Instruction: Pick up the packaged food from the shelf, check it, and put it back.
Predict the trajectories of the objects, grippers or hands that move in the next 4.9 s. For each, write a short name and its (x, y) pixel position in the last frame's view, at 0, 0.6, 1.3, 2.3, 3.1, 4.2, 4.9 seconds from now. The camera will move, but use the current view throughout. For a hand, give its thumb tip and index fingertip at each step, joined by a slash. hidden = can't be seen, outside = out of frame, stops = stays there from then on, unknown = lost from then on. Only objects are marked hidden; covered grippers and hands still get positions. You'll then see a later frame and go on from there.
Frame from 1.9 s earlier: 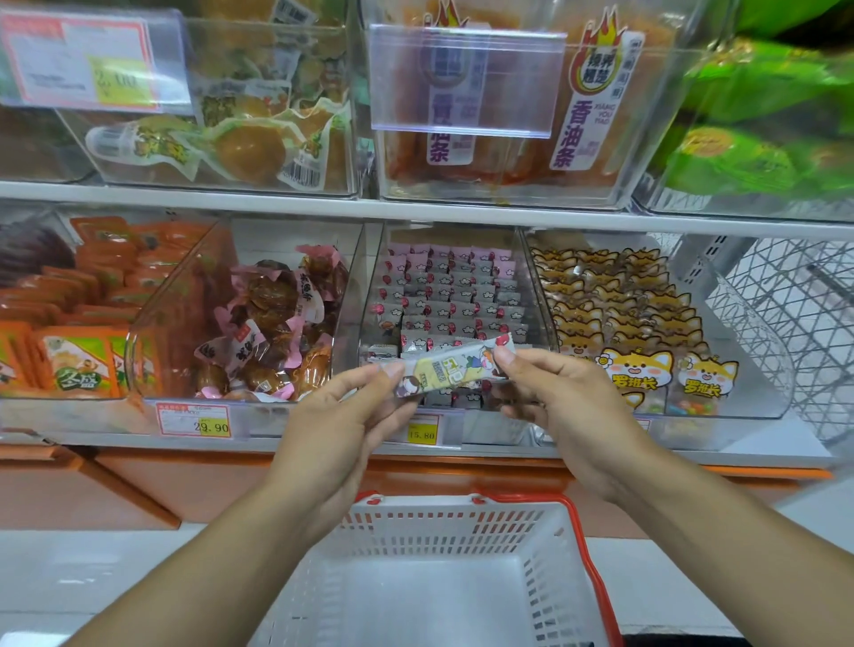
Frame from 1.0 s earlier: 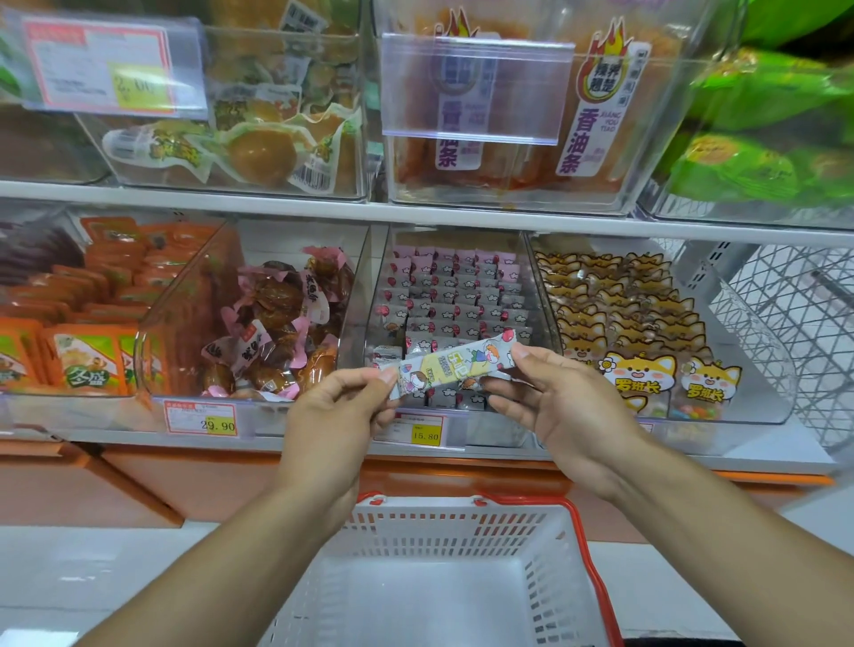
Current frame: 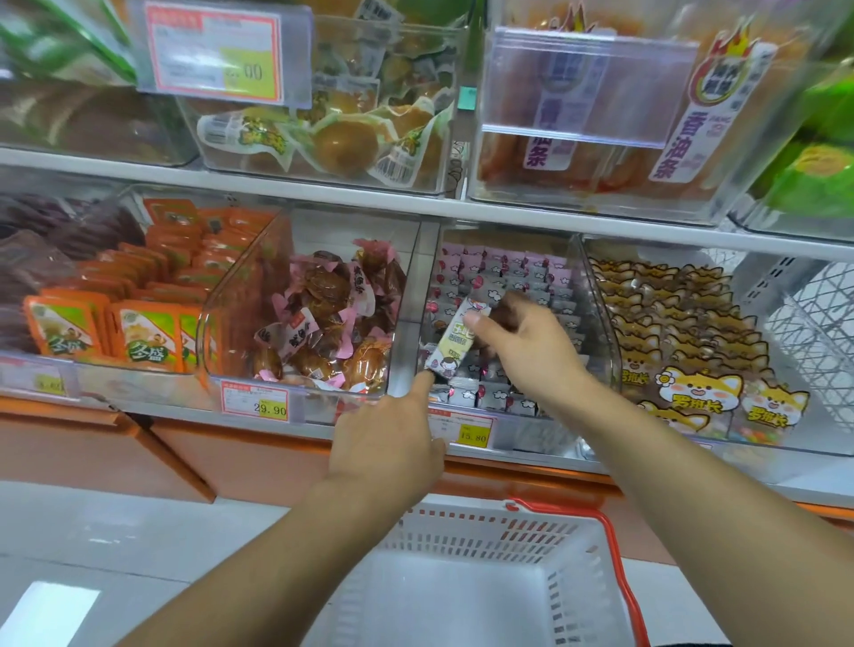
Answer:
small silver cartoon snack packet: (456, 339) (444, 348) (436, 343) stops
small silver cartoon snack packet: hidden hidden (470, 336) (520, 368) (512, 371) (515, 369) (515, 363)
left hand: (447, 425)/(431, 362) (448, 419)/(430, 346) (485, 417)/(438, 324) (453, 358)/(468, 373) (451, 349)/(473, 362) (487, 373)/(480, 363) (445, 362)/(454, 376)
right hand: (465, 309)/(477, 327) (441, 354)/(442, 328) (473, 318)/(474, 319) (589, 365)/(579, 362) (541, 407)/(548, 350) (584, 357)/(540, 359) (579, 361)/(570, 362)

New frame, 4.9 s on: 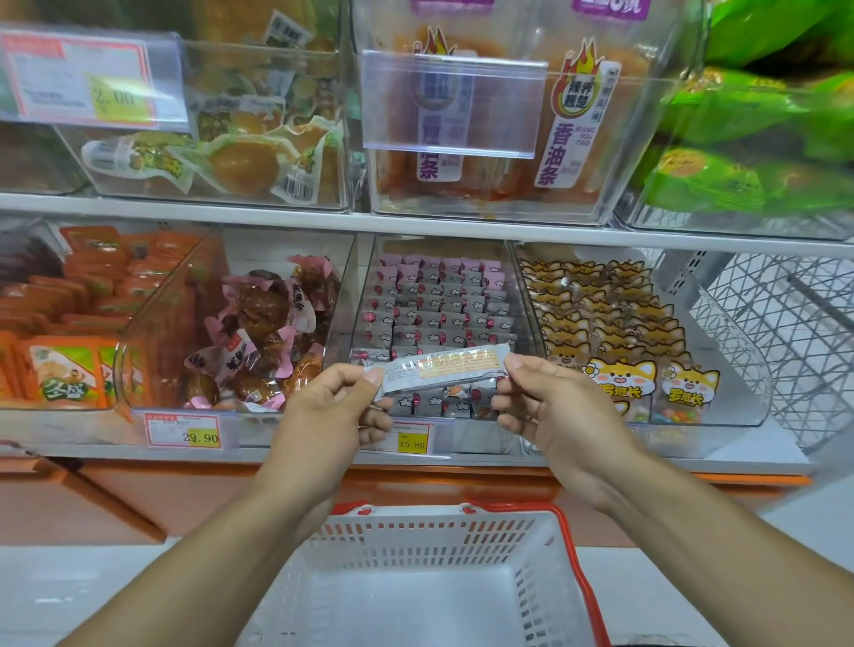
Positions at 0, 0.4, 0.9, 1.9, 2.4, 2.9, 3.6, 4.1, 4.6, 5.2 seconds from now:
small silver cartoon snack packet: (440, 368) (437, 385) (452, 318) (401, 355) stops
small silver cartoon snack packet: hidden hidden hidden (427, 354) (432, 336) (457, 336) (430, 364) (430, 375) (438, 372) (426, 369)
left hand: (374, 373)/(384, 386) (380, 411)/(388, 428) (429, 417)/(417, 393) (411, 425)/(388, 362) (420, 427)/(387, 348) (400, 376)/(387, 354) (356, 367)/(374, 380) (355, 373)/(381, 380) (380, 371)/(403, 349) (389, 378)/(390, 359)
right hand: (502, 361)/(494, 363) (479, 400)/(467, 343) (451, 330)/(470, 305) (425, 344)/(411, 330) (445, 313)/(439, 313) (513, 308)/(505, 310) (494, 359)/(489, 363) (476, 404)/(458, 346) (474, 377)/(468, 345) (488, 357)/(470, 333)

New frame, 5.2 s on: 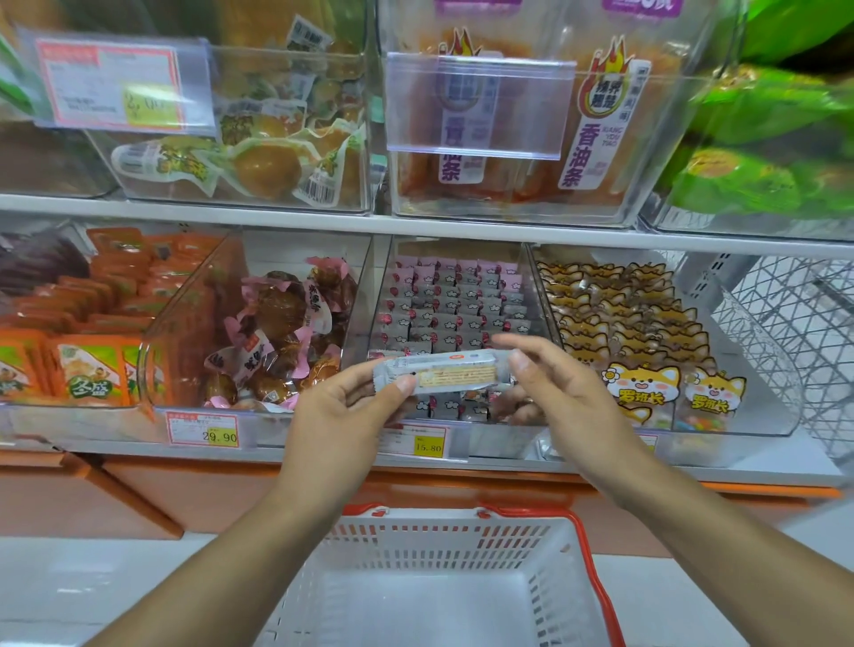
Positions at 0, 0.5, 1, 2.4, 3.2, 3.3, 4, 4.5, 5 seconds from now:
small silver cartoon snack packet: (444, 372) (453, 378) (462, 381) (445, 357) stops
small silver cartoon snack packet: hidden hidden hidden (476, 358) (470, 373) (469, 377) (469, 370) (452, 375) (455, 374)
left hand: (407, 380)/(408, 361) (423, 387)/(407, 354) (421, 391)/(427, 428) (455, 458)/(447, 373) (409, 379)/(417, 374) (403, 371)/(413, 368) (405, 379)/(420, 379) (400, 377)/(402, 373) (392, 371)/(401, 369)
right hand: (507, 360)/(489, 336) (490, 383)/(482, 344) (496, 380)/(482, 356) (477, 351)/(472, 353) (519, 350)/(514, 354) (516, 358)/(516, 362) (518, 364)/(509, 361) (494, 377)/(501, 363) (484, 396)/(491, 357)

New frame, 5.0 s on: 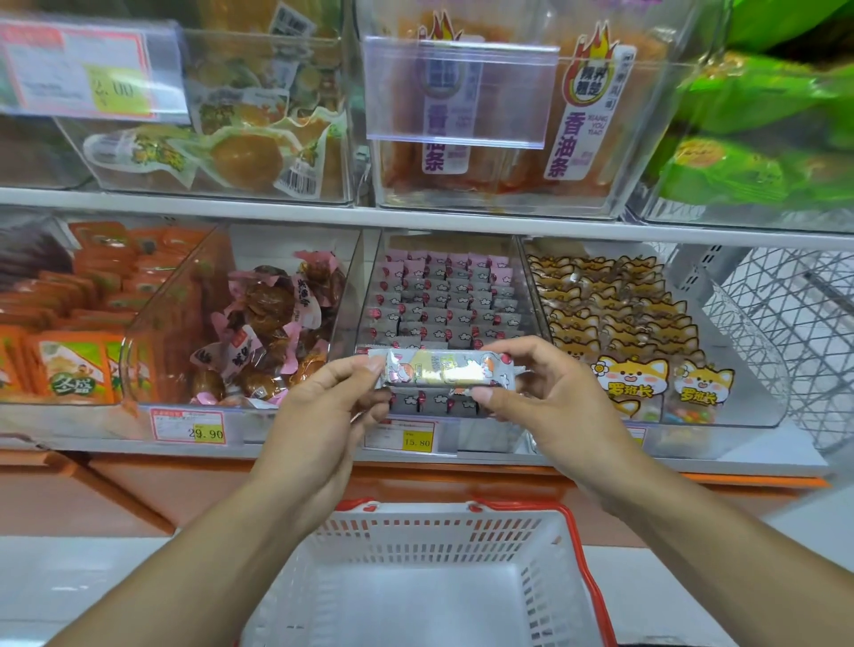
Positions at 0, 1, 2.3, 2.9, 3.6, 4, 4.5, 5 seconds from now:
small silver cartoon snack packet: (443, 368) (445, 368) (451, 393) (475, 334) (459, 356) stops
small silver cartoon snack packet: hidden hidden (487, 357) (490, 353) (493, 350) (494, 332) (466, 357) (456, 364)
left hand: (378, 366)/(387, 364) (403, 365)/(401, 353) (442, 419)/(434, 390) (473, 470)/(466, 375) (467, 464)/(467, 378) (467, 450)/(469, 378) (414, 378)/(416, 369) (383, 370)/(395, 373)
right hand: (471, 390)/(479, 351) (473, 400)/(477, 342) (484, 383)/(476, 377) (479, 333)/(491, 310) (501, 344)/(483, 330) (509, 311)/(505, 310) (516, 344)/(511, 343) (517, 349)/(510, 353)

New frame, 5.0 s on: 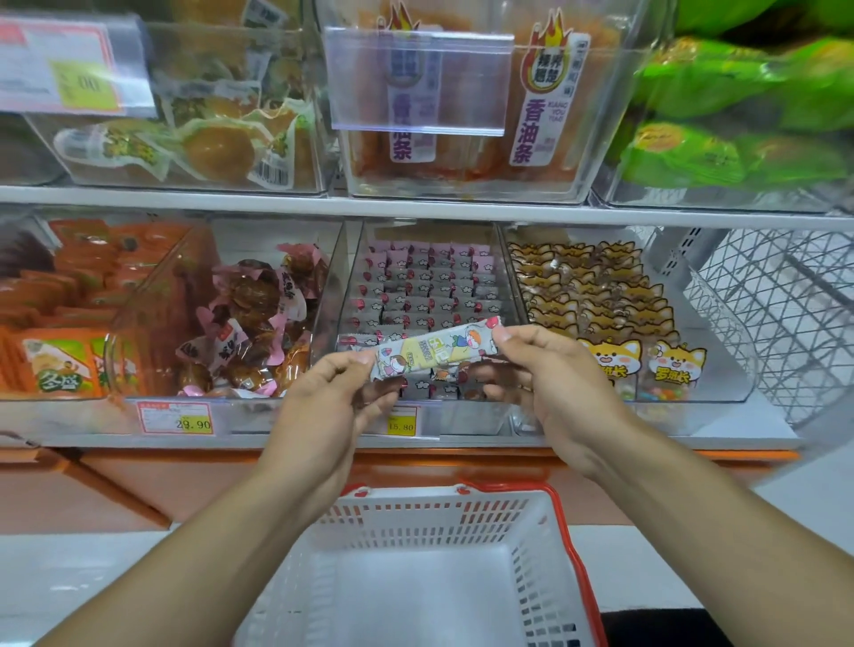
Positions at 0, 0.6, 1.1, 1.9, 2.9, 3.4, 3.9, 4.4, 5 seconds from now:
small silver cartoon snack packet: (435, 350) (411, 373) (422, 334) (417, 345) (500, 276) (469, 343) stops
small silver cartoon snack packet: (490, 341) (490, 341) (490, 341) (490, 341) (490, 341) (491, 341) (491, 340) (491, 314) (441, 357)
left hand: (364, 357)/(376, 359) (338, 360)/(369, 363) (356, 328)/(367, 342) (371, 337)/(382, 332) (416, 376)/(421, 382) (444, 416)/(440, 357) (442, 420)/(439, 353) (426, 383)/(418, 343) (379, 349)/(398, 353)
right hand: (493, 333)/(486, 337) (453, 379)/(455, 336) (452, 331)/(440, 321) (445, 367)/(442, 319) (510, 278)/(523, 260) (470, 336)/(459, 323) (508, 343)/(490, 337) (542, 281)/(540, 281) (489, 350)/(482, 348)

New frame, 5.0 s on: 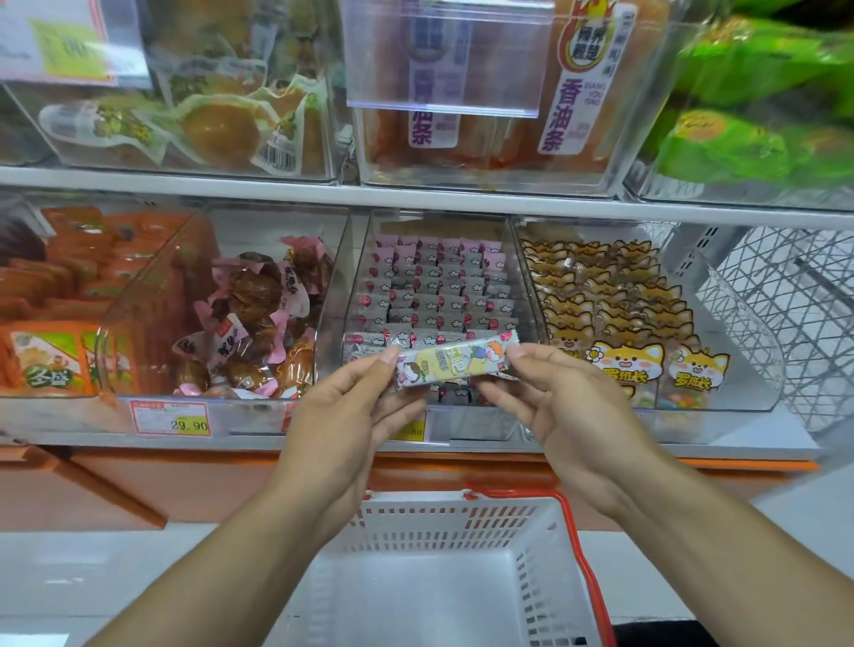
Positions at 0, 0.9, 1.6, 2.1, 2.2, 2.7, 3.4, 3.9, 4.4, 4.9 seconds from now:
small silver cartoon snack packet: (456, 360) (440, 367) (443, 368) (443, 363) (440, 371) (447, 364) (504, 305) (514, 334) (504, 345) (504, 345)
small silver cartoon snack packet: hidden hidden hidden hidden hidden hidden hidden hidden (504, 316) (515, 296)
left hand: (390, 351)/(408, 355) (368, 345)/(385, 357) (412, 367)/(409, 354) (402, 351)/(409, 350) (397, 345)/(409, 374) (393, 342)/(407, 384) (438, 377)/(438, 365) (467, 446)/(463, 372) (465, 445)/(467, 401) (455, 427)/(462, 388)
right hand: (506, 353)/(498, 351) (453, 396)/(469, 316) (482, 343)/(458, 366) (475, 361)/(466, 359) (482, 348)/(467, 375) (481, 347)/(464, 359) (535, 301)/(535, 275) (512, 335)/(507, 306) (520, 321)/(509, 308) (548, 280)/(536, 272)

